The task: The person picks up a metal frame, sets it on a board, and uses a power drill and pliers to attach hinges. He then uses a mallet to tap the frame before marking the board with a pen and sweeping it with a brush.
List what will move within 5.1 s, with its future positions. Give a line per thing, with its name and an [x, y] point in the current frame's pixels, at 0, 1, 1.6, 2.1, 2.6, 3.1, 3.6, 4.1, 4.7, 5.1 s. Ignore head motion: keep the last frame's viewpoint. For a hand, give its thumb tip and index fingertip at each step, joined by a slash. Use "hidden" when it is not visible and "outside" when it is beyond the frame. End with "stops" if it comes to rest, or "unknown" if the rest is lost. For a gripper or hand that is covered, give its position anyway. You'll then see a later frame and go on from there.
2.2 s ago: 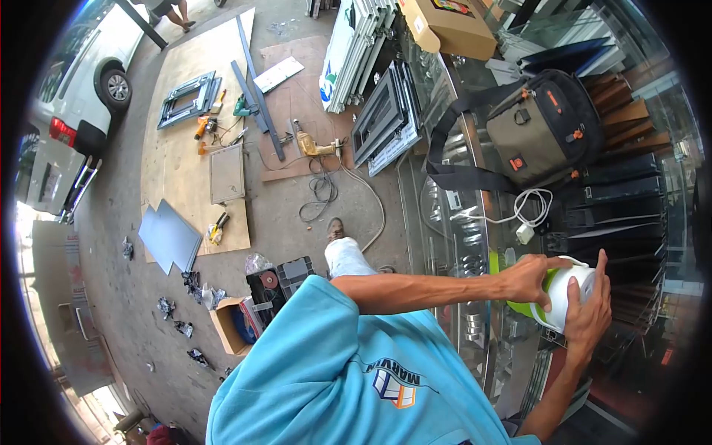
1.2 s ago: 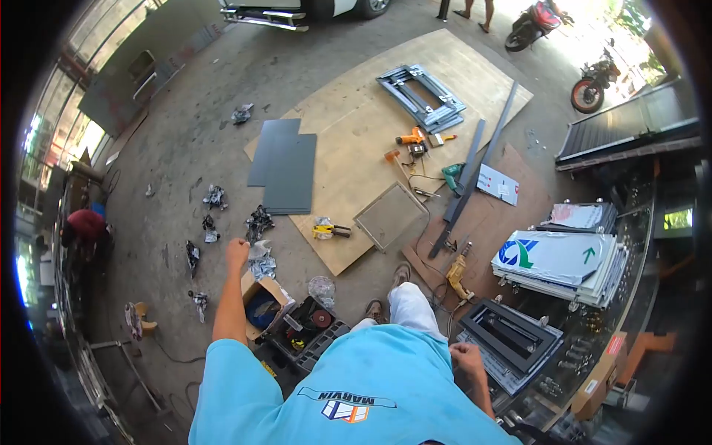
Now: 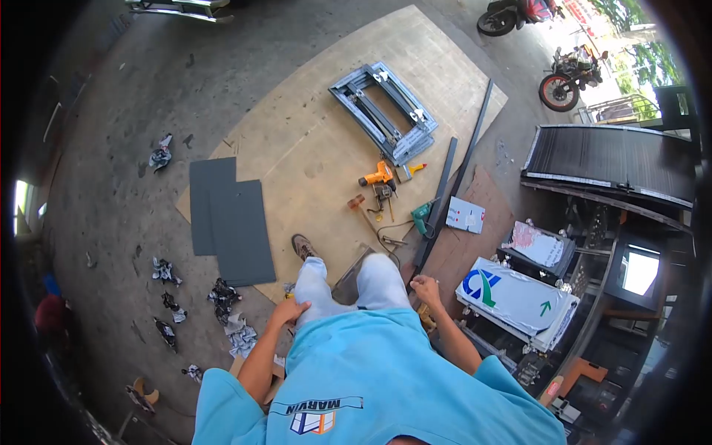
black aluminum frame with hinges: [382, 109] [382, 109] [322, 107] [307, 206] [315, 176] [311, 161] [253, 171] [243, 202] [225, 216] [251, 185]
left hand: [309, 300]/[301, 315] [261, 214]/[256, 214] [231, 189]/[221, 183] [239, 273]/[229, 270] [239, 267]/[238, 261] [219, 238]/[219, 230] [254, 235]/[255, 226] [239, 265]/[250, 241] [236, 274]/[248, 246] [247, 256]/[264, 233]
right hand: [412, 283]/[414, 279] [379, 129]/[378, 129] [354, 147]/[358, 137] [369, 202]/[368, 203] [373, 190]/[371, 190] [365, 188]/[363, 186] [286, 203]/[280, 199] [274, 229]/[268, 223] [302, 170]/[310, 136] [303, 176]/[315, 144]

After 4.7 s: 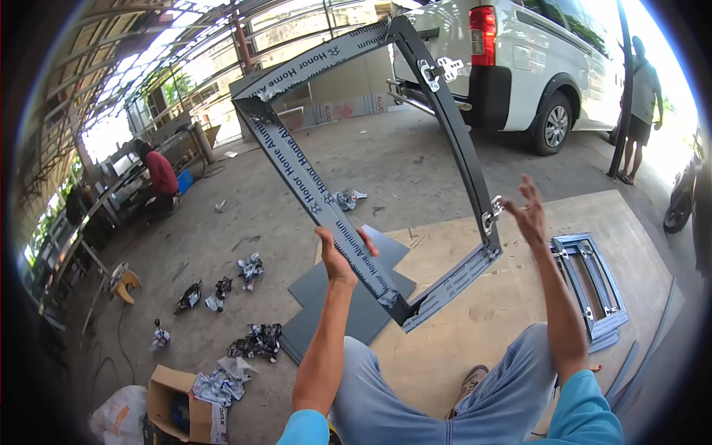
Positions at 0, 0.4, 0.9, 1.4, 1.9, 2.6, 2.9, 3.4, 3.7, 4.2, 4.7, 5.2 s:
black aluminum frame with hinges: [373, 178] [430, 187] [438, 202] [438, 207] [441, 207] [443, 257] [442, 270] [445, 239] [447, 231] [451, 237] [453, 244] [489, 203]
left hand: [309, 232]/[361, 237] [348, 227]/[394, 246] [360, 227]/[401, 245] [363, 227]/[402, 247] [365, 224]/[388, 247] [380, 220]/[388, 240] [386, 221]/[394, 242] [387, 223]/[393, 245] [401, 233]/[395, 244] [405, 235]/[402, 245] [401, 230]/[398, 241] [423, 250]/[409, 246]
right hand: [500, 204]/[523, 177] [495, 227]/[525, 194] [495, 222]/[523, 196] [496, 219]/[524, 196] [497, 219]/[523, 198] [490, 226]/[516, 202] [492, 222]/[519, 204] [496, 224]/[513, 210] [499, 224]/[511, 213] [499, 226]/[520, 213] [500, 224]/[521, 212] [548, 202]/[557, 206]

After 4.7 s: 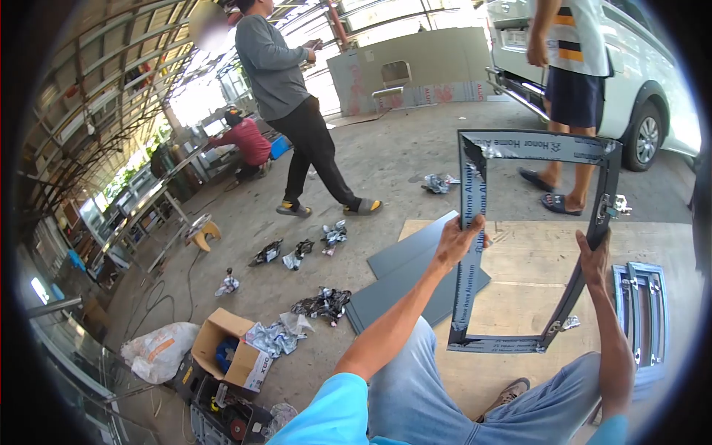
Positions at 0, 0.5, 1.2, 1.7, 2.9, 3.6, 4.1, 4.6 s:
black aluminum frame with hinges: [532, 243] [572, 207] [514, 215] [493, 237] [498, 269] [476, 220] [494, 206] [524, 218]
yellow-handled paintbrush: [625, 407] [625, 407] [625, 407] [625, 407] [619, 355] [592, 308] [514, 294] hidden
left hand: [483, 216]/[479, 228] [501, 242]/[489, 236] [444, 196]/[446, 200] [392, 211]/[381, 212] [438, 241]/[422, 236] [383, 231]/[369, 228] [395, 224]/[382, 221] [464, 232]/[446, 227]
right hand: [580, 232]/[602, 224] [628, 218]/[636, 226] [627, 244]/[633, 238] outside/[599, 444] [632, 358]/[630, 353] [586, 312]/[590, 310] [511, 295]/[510, 291] [551, 376]/[551, 372]

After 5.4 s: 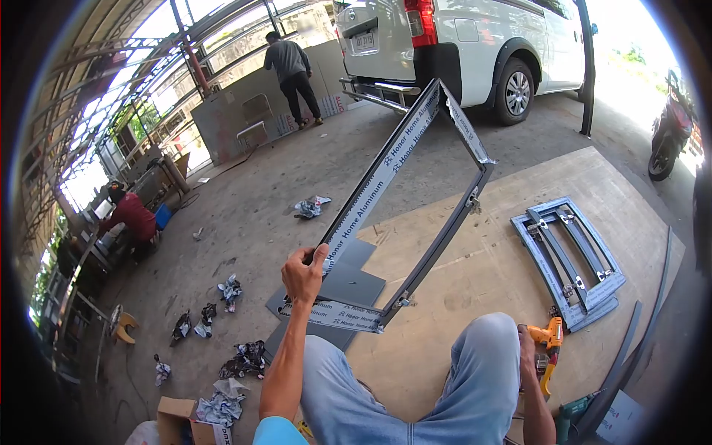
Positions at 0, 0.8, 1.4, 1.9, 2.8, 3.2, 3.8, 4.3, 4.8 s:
black aluminum frame with hinges: [389, 217] [388, 255] [424, 284] [434, 285] stops
green corded power drill: [573, 415] [573, 415] [573, 415] [573, 415] [573, 415] [573, 415] [562, 372] [500, 343] [403, 290]
left hand: [325, 246]/[315, 253] [344, 288]/[340, 296] [375, 308]/[380, 317] [394, 299]/[387, 312] [283, 298]/[279, 291] [338, 326]/[337, 315] [313, 318]/[310, 311] [237, 363]/[243, 362] [314, 435]/[306, 434]
right hand: [505, 344]/[516, 331] [424, 324]/[417, 329] [497, 325]/[483, 333] [480, 313]/[485, 321] [510, 412]/[511, 410] [568, 421]/[593, 404] [554, 403]/[572, 378] [509, 364]/[505, 362] [443, 297]/[437, 275]

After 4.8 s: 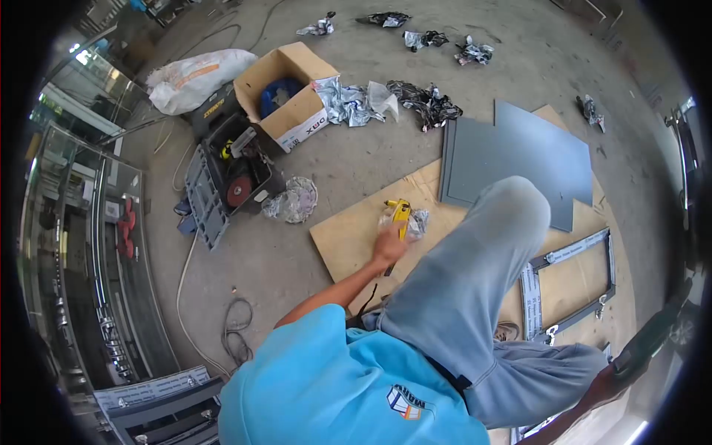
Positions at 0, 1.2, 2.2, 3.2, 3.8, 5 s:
green corded power drill: [647, 339] [633, 316] [636, 296] [630, 315] [625, 299] [625, 306]
clear plastic rivet bag: [274, 207] [274, 207] [288, 241] [363, 229] stops
left hand: [410, 236]/[404, 223] [249, 225]/[252, 218] [283, 239]/[281, 235] [326, 235]/[312, 213] [316, 250]/[308, 231] [359, 230]/[356, 230]
right hand: [627, 361]/[648, 359] [622, 336]/[643, 323] [626, 332]/[647, 308] [617, 348]/[641, 325] [618, 335]/[641, 306] [617, 340]/[640, 314]

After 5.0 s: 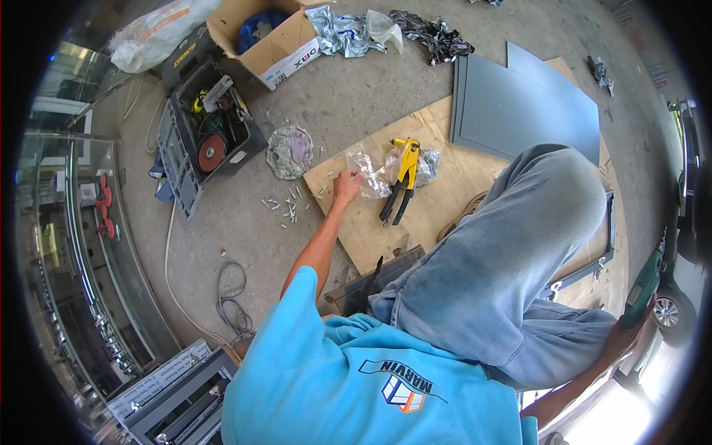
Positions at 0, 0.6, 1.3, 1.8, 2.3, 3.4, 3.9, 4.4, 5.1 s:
green corded power drill: [643, 287] [644, 285] [643, 284] [643, 283] [645, 275] stops
left hand: [361, 174]/[356, 174] [338, 181]/[327, 163] [345, 187]/[346, 179] [342, 160]/[338, 161] [323, 149]/[321, 146] [332, 209]/[331, 205] [334, 196]/[329, 194] [356, 167]/[360, 167] [358, 199]/[356, 196]
right hand: [630, 317]/[654, 298] [631, 317]/[654, 297] [631, 314]/[654, 293] [633, 313]/[654, 294] [635, 308]/[655, 288] stops

